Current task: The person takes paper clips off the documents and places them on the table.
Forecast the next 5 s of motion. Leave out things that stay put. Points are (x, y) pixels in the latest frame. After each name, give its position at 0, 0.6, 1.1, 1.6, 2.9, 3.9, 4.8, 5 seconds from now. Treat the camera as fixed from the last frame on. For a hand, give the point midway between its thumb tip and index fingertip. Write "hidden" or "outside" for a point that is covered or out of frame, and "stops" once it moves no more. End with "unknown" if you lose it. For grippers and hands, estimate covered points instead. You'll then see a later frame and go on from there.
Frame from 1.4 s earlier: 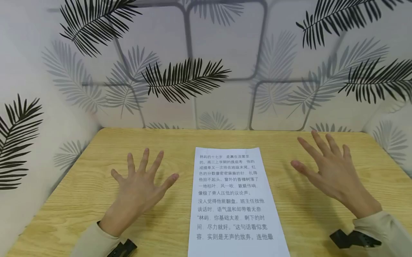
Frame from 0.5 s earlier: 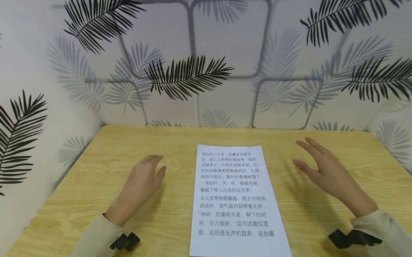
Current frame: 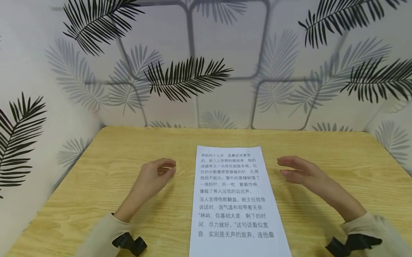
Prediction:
white printed document sheets: (236, 196) (236, 196) (236, 196) (234, 198) (234, 193) (245, 160) stops
left hand: (180, 164) (188, 171) (188, 170) (196, 175) (197, 170) (196, 140) (202, 140) (203, 139)
right hand: (275, 163) (273, 166) (273, 166) (272, 169) (264, 168) (287, 146) (288, 146) (292, 136)

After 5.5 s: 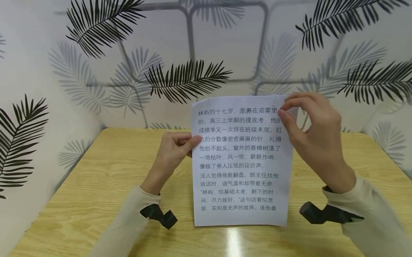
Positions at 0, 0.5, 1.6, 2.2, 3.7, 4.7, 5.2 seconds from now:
small metal paper clip: (275, 100) hidden (273, 96) (278, 100) (303, 106) (312, 151) (306, 159)
right hand: (277, 112) (232, 106) (267, 95) (272, 100) (298, 105) (306, 146) (302, 155)

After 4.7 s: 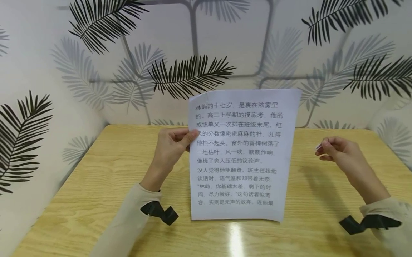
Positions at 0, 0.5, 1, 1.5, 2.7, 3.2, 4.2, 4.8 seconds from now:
white printed document sheets: (242, 156) (243, 156) (243, 157) (243, 156) (243, 158) (246, 163) stops
small metal paper clip: (319, 147) (312, 156) (308, 170) (307, 169) (307, 169) (307, 169) hidden hidden
right hand: (311, 143) (307, 152) (307, 163) (307, 160) (296, 97) (287, 90) (244, 90) (224, 95)

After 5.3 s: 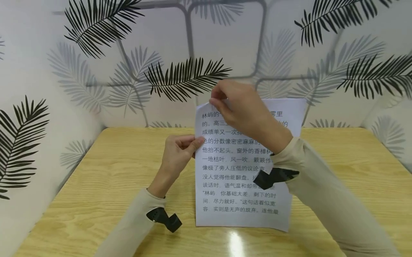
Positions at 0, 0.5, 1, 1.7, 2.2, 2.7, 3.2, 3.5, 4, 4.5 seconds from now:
small metal paper clip: (212, 104) (214, 105) (219, 99) (240, 95) (255, 93) (269, 91) (289, 88) (299, 89) (308, 100) (315, 113)
right hand: (213, 103) (215, 105) (226, 97) (243, 91) (257, 90) (270, 87) (288, 84) (298, 84) (307, 94) (312, 109)

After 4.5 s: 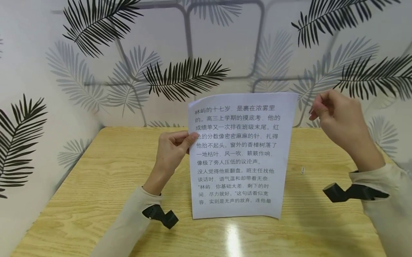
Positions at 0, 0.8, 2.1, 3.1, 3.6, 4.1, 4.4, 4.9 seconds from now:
white printed document sheets: (240, 157) (240, 156) (241, 156) (241, 155) (241, 156) (240, 158) (239, 171) (237, 185)
small metal paper clip: (312, 112) (315, 127) (310, 169) (306, 170) stops
left hand: (201, 136) (201, 136) (201, 136) (201, 135) (201, 136) (202, 136) (206, 142) (208, 156)
right hand: (308, 108) (310, 121) (305, 162) (301, 163) (301, 160) (269, 161) (265, 172) (261, 182)

